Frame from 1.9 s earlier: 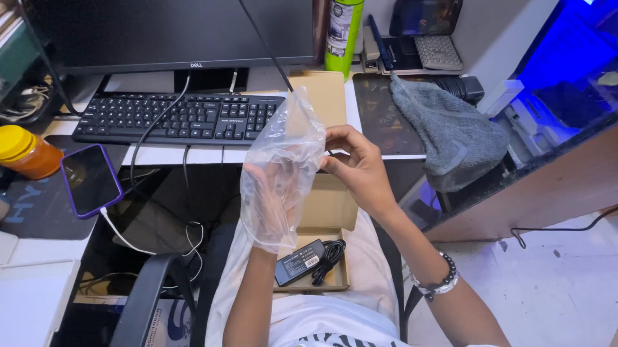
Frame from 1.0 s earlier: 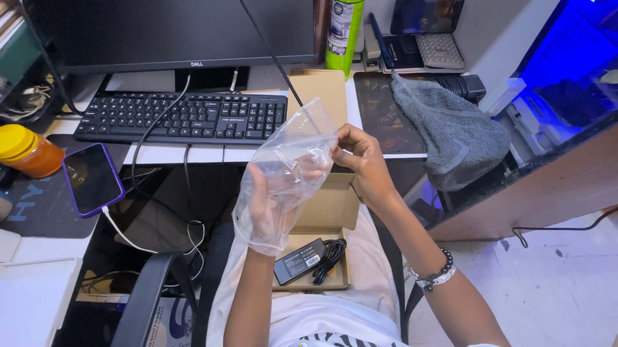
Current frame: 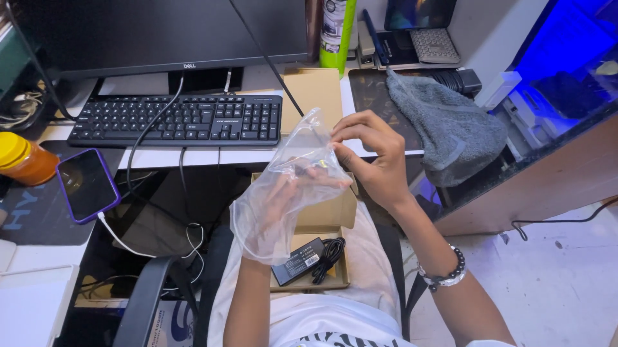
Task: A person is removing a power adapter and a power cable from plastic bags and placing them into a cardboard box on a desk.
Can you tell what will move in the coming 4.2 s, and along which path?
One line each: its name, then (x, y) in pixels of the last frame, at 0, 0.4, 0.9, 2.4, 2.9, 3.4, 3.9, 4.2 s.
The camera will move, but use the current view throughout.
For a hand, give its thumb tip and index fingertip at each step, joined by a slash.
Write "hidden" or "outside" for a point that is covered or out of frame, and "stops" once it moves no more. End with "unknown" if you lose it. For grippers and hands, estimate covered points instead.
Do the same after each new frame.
clear plastic zip bag: (288, 188) (290, 185) (284, 183) (279, 195) (277, 182) (267, 182) (260, 181) (263, 187)
left hand: (288, 163)/(312, 159) (289, 162)/(323, 162) (273, 157)/(327, 157) (294, 164)/(319, 164) (298, 191)/(317, 174) (304, 174)/(303, 172) (293, 170)/(289, 169) (293, 168)/(284, 175)
right hand: (329, 144)/(329, 143) (337, 135)/(341, 140) (336, 140)/(340, 134) (325, 156)/(332, 162) (320, 147)/(322, 163) (306, 171)/(310, 168) (307, 164)/(314, 175) (308, 170)/(316, 179)

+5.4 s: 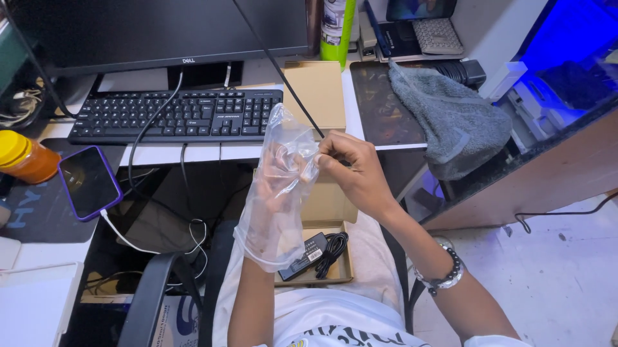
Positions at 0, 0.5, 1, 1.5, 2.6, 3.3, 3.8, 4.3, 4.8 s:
clear plastic zip bag: (278, 190) (274, 187) (261, 182) (262, 194) (262, 192) (278, 196) (267, 200) (265, 197) (278, 195)
left hand: (305, 179)/(295, 157) (271, 171)/(290, 152) (259, 165)/(286, 147) (304, 171)/(269, 156) (294, 153)/(294, 152) (311, 173)/(292, 152) (303, 163)/(255, 147) (295, 159)/(255, 139) (304, 162)/(265, 146)
right hand: (318, 158)/(322, 167) (314, 152)/(315, 155) (307, 159)/(316, 162) (306, 170)/(312, 169) (309, 172)/(314, 168) (315, 157)/(321, 161) (300, 169)/(307, 170) (300, 174)/(306, 181) (326, 156)/(327, 148)

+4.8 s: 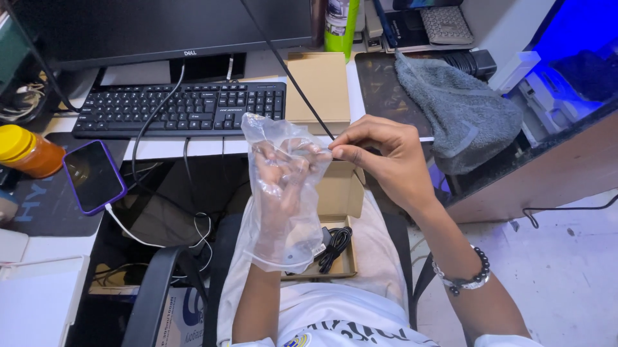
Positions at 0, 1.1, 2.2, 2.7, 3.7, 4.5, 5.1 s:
clear plastic zip bag: (283, 191) (281, 188) (306, 156) (334, 183) (301, 169) (342, 230) (332, 216)
left hand: (309, 157)/(270, 141) (270, 167)/(267, 136) (283, 215)/(309, 139) (330, 198)/(350, 146) (280, 193)/(313, 150) (294, 184)/(294, 179) (311, 187)/(309, 182)
right hand: (332, 152)/(334, 144) (331, 148)/(340, 135) (365, 125)/(355, 100) (377, 118)/(383, 107) (380, 114)/(384, 100) (319, 187)/(315, 185) (315, 182)/(314, 178)

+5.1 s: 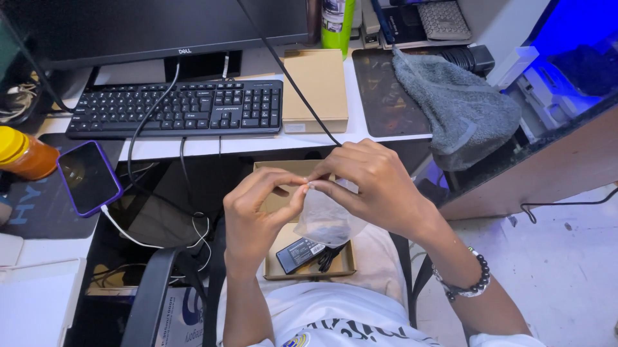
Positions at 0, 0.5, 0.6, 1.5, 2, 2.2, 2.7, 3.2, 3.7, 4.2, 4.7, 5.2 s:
clear plastic zip bag: (328, 217) (326, 218) (326, 222) (314, 236) (321, 235) (320, 242) (320, 244) (301, 211) (292, 206) (288, 179) (288, 175) (300, 150)
left hand: (307, 187)/(305, 182) (300, 181)/(301, 182) (299, 182)/(299, 184) (296, 184)/(297, 185) (293, 203)/(290, 209) (293, 206)/(290, 210) (301, 202)/(295, 198) (269, 179)/(264, 184) (225, 168)/(223, 163) (245, 158)/(246, 183) (225, 168)/(243, 171) (256, 168)/(263, 185)
right hand: (311, 182)/(310, 178) (309, 179)/(309, 177) (308, 181)/(308, 178) (301, 189)/(301, 188) (304, 206)/(307, 202) (303, 207)/(306, 202) (308, 204)/(310, 199) (315, 190)/(314, 178) (331, 155)/(334, 154) (348, 132)/(350, 126) (326, 147)/(318, 153) (344, 138)/(326, 123)

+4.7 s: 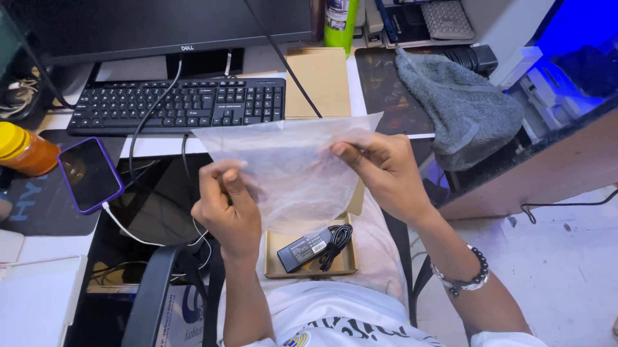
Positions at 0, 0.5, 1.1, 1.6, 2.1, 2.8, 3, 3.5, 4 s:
clear plastic zip bag: (293, 173) (305, 149) (300, 122) (319, 129) (326, 139) (351, 135) (352, 143) (302, 134) (311, 181)
left hand: (230, 166)/(248, 170) (261, 167)/(267, 184) (260, 174)/(242, 155) (371, 207)/(379, 199) (377, 215)/(389, 201) (343, 192)/(357, 179) (282, 197)/(297, 181) (247, 161)/(237, 145) (273, 180)/(263, 185)
right hand: (332, 145)/(323, 152) (351, 136)/(332, 122) (336, 130)/(314, 139) (350, 124)/(335, 126) (346, 125)/(335, 138) (391, 99)/(367, 99) (437, 80)/(396, 62) (395, 90)/(388, 96) (370, 101)/(355, 106)

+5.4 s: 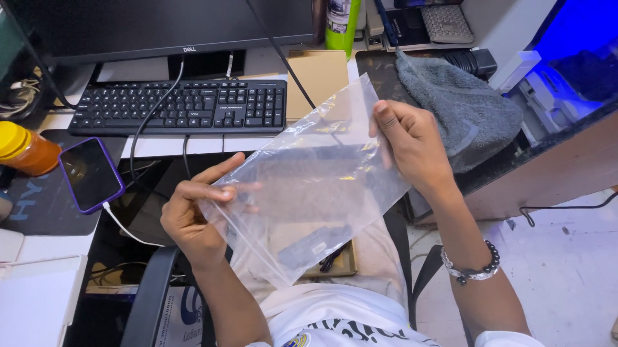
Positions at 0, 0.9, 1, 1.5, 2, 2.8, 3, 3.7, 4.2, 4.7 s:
clear plastic zip bag: (304, 181) (299, 172) (297, 165) (279, 135) (277, 117) (305, 154) (310, 164) (320, 154) (323, 149) (311, 165)
left hand: (235, 195)/(229, 201) (279, 212)/(199, 167) (275, 195)/(201, 162) (285, 219)/(256, 201) (308, 202)/(303, 213) (327, 219)/(279, 177) (308, 187)/(271, 148) (303, 185)/(267, 145) (279, 168)/(251, 133) (324, 206)/(275, 144)
right hand: (379, 100)/(375, 141) (382, 98)/(367, 132) (378, 99)/(364, 117) (271, 262)/(293, 147) (312, 186)/(306, 157) (363, 165)/(332, 133) (357, 163)/(330, 142) (350, 150)/(346, 142) (360, 142)/(354, 144) (341, 159)/(338, 148)

